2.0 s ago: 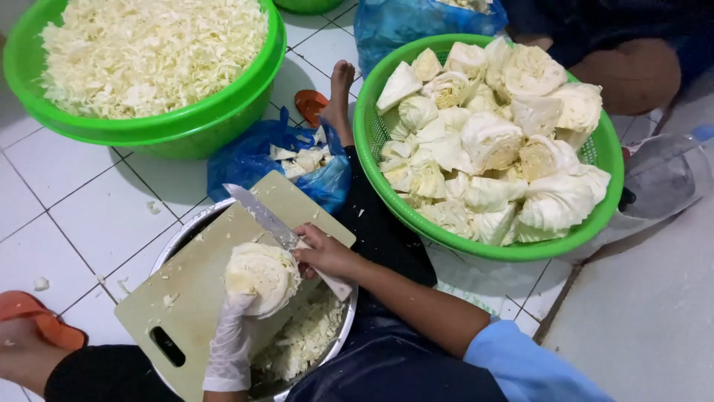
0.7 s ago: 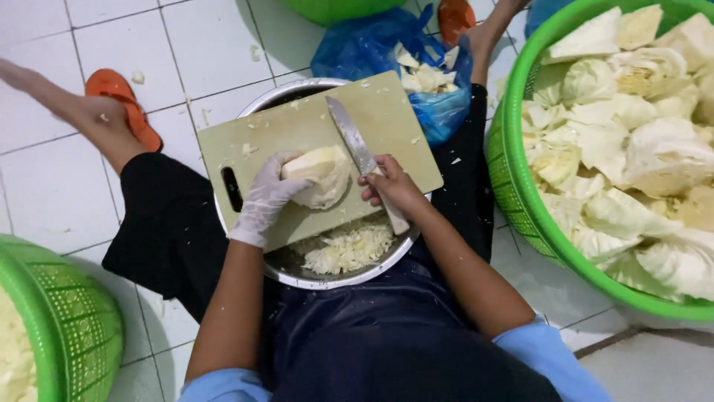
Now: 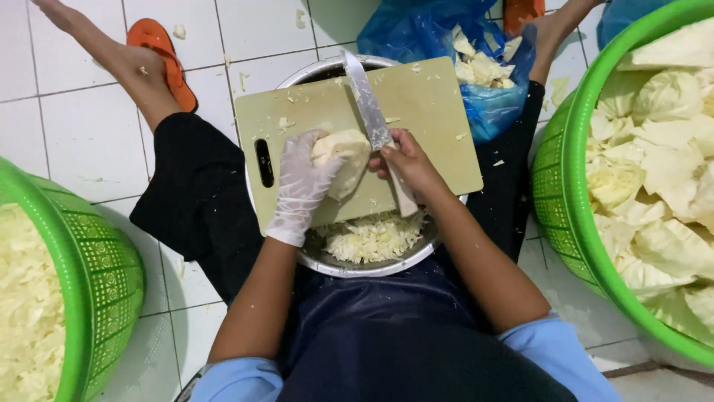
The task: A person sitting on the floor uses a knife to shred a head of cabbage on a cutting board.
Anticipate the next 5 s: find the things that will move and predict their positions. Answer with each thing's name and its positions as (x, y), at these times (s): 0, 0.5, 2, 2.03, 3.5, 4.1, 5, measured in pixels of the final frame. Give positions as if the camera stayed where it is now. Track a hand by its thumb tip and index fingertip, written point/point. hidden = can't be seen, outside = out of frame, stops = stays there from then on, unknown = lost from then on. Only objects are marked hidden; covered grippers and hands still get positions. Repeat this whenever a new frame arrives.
kitchen knife with pale handle: (379, 134) (410, 122) (382, 141) (382, 141) (391, 119) (415, 120) (589, 128)
small torn cabbage leaf: hidden hidden hidden hidden (382, 147) (405, 140) (582, 166)
left hand: (348, 153)/(325, 132) (329, 149)/(329, 135) (346, 170)/(320, 150) (346, 167)/(320, 149) (333, 170)/(302, 153) (330, 162)/(305, 151) (327, 154)/(324, 140)
right hand: (386, 147)/(382, 136) (413, 146)/(411, 132) (384, 161)/(387, 144) (382, 162)/(386, 146) (396, 146)/(401, 126) (415, 143)/(421, 124) (568, 158)/(599, 132)

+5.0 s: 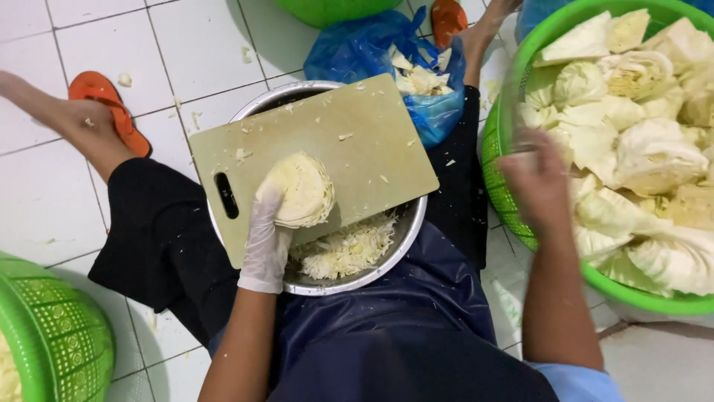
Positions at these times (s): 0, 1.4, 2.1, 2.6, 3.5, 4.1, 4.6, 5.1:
kitchen knife with pale handle: (518, 128) (318, 165) (315, 153) (327, 160) (315, 169) (326, 172) (342, 179) (343, 206)
cabbage chunk: (299, 191) (300, 190) (290, 179) (295, 187) (289, 188) (302, 193) stops
left hand: (279, 183)/(276, 168) (325, 217)/(285, 170) (306, 208)/(284, 164) (296, 216)/(265, 179) (300, 195)/(270, 177) (311, 222)/(301, 162) (310, 210)/(292, 156) (310, 218)/(292, 165)
right hand: (504, 158)/(526, 131) (323, 207)/(322, 189) (297, 172)/(321, 151) (326, 187)/(327, 163) (315, 198)/(322, 171) (322, 187)/(323, 173) (353, 196)/(354, 182) (358, 226)/(357, 203)

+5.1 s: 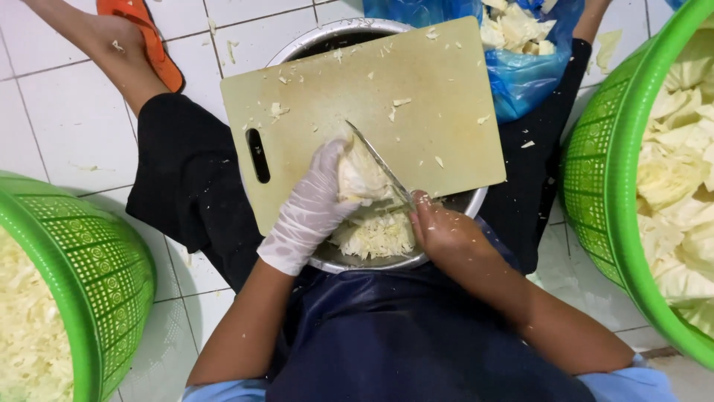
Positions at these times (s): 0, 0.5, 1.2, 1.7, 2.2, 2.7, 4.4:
kitchen knife with pale handle: (402, 192) (396, 185) (385, 173) (391, 193) (401, 188) (406, 176) hidden
cabbage chunk: (359, 171) (364, 166) (349, 158) (353, 171) (341, 177) (340, 166) (317, 196)
outer cabbage leaf: hidden hidden hidden hidden hidden (326, 185) (700, 167)
left hand: (363, 205)/(351, 141) (364, 201)/(353, 141) (365, 187)/(339, 144) (354, 200)/(337, 153) (340, 204)/(306, 152) (332, 184)/(286, 126) (437, 238)/(423, 142)
right hand: (415, 217)/(418, 191) (403, 208)/(408, 191) (394, 196)/(399, 175) (412, 223)/(408, 205) (412, 208)/(416, 187) (424, 201)/(424, 176) outside

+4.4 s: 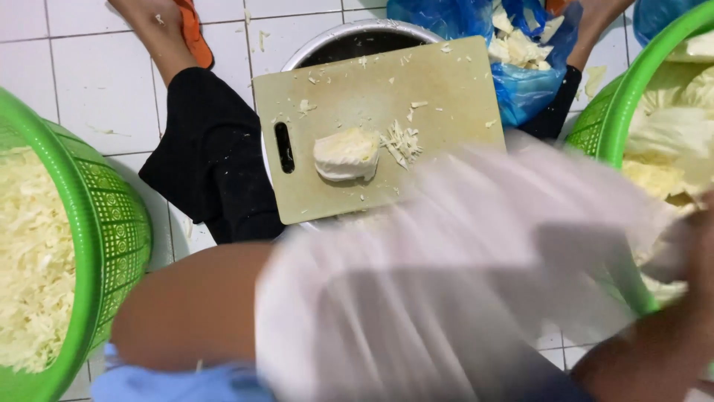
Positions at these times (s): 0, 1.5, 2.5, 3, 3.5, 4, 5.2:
kitchen knife with pale handle: hidden (386, 155) (378, 156) (392, 170) (387, 179) (385, 174) (371, 157)
left hand: (449, 199)/(446, 112) (347, 184)/(345, 153) (346, 184)/(342, 156) (353, 177)/(338, 155) (352, 178)/(340, 159) (348, 182)/(342, 161) (346, 176)/(335, 160)
right hand: outside/(689, 213) (400, 183)/(404, 171) (387, 175)/(390, 164) (404, 198)/(410, 184) (412, 214)/(414, 196) (413, 205)/(407, 186) (378, 177)/(384, 168)

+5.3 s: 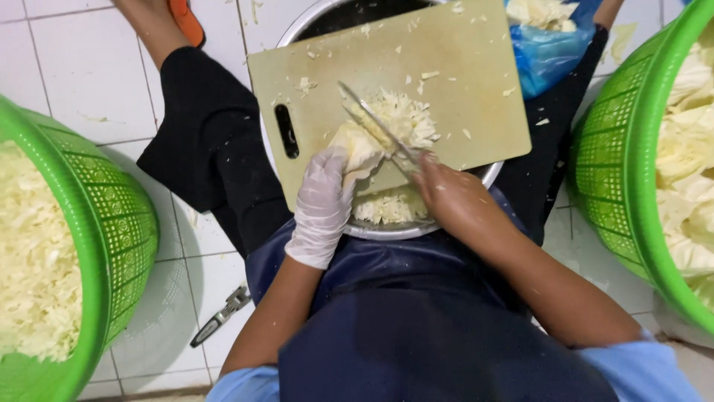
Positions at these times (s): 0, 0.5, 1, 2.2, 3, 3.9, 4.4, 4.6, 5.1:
kitchen knife with pale handle: (402, 148) (408, 159) (397, 163) (394, 154) (399, 147) (390, 149) (394, 156) (388, 158) (451, 104)
cabbage chunk: (356, 148) (355, 149) (357, 159) (358, 154) (359, 153) (354, 149) (353, 151) (355, 154) (316, 157)
left hand: (362, 176)/(348, 159) (361, 175)/(350, 162) (372, 184)/(355, 166) (365, 181)/(354, 165) (363, 182)/(354, 165) (362, 178)/(352, 165) (365, 177)/(355, 164) (366, 181)/(355, 166) (341, 177)/(299, 138)
right hand: (420, 180)/(426, 168) (429, 194)/(436, 178) (429, 195)/(426, 173) (409, 179)/(413, 166) (425, 178)/(420, 151) (405, 180)/(410, 166) (411, 187)/(415, 171) (401, 192)/(404, 176) (468, 137)/(477, 115)

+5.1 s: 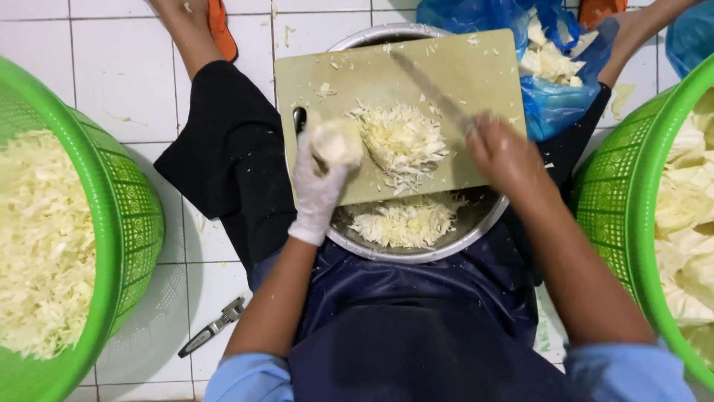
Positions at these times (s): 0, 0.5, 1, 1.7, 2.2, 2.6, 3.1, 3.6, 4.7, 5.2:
kitchen knife with pale handle: (455, 113) (456, 131) (423, 144) (452, 149) (421, 173) (418, 170) (401, 153) (408, 159) (398, 156) (421, 157)
cabbage chunk: (336, 143) (343, 97) (327, 107) (363, 134) (382, 151) (380, 149) (383, 151) (384, 153) (385, 160) (374, 147)
pile of cabbage shreds: (402, 141) (405, 153) (394, 166) (399, 210) stops
left hand: (355, 163)/(323, 125) (344, 109)/(327, 75) (318, 114)/(299, 88) (365, 144)/(345, 113) (396, 176)/(383, 141) (390, 174)/(380, 158) (393, 175)/(380, 153) (386, 174)/(378, 157) (397, 180)/(375, 129) (377, 165)/(360, 124)
right hand: (469, 140)/(477, 126) (490, 151)/(491, 140) (451, 154)/(451, 153) (466, 173)/(469, 156) (433, 194)/(436, 178) (447, 206)/(451, 190) (433, 179)/(420, 158) (426, 186)/(427, 175) (408, 187)/(414, 166) (431, 182)/(437, 166)

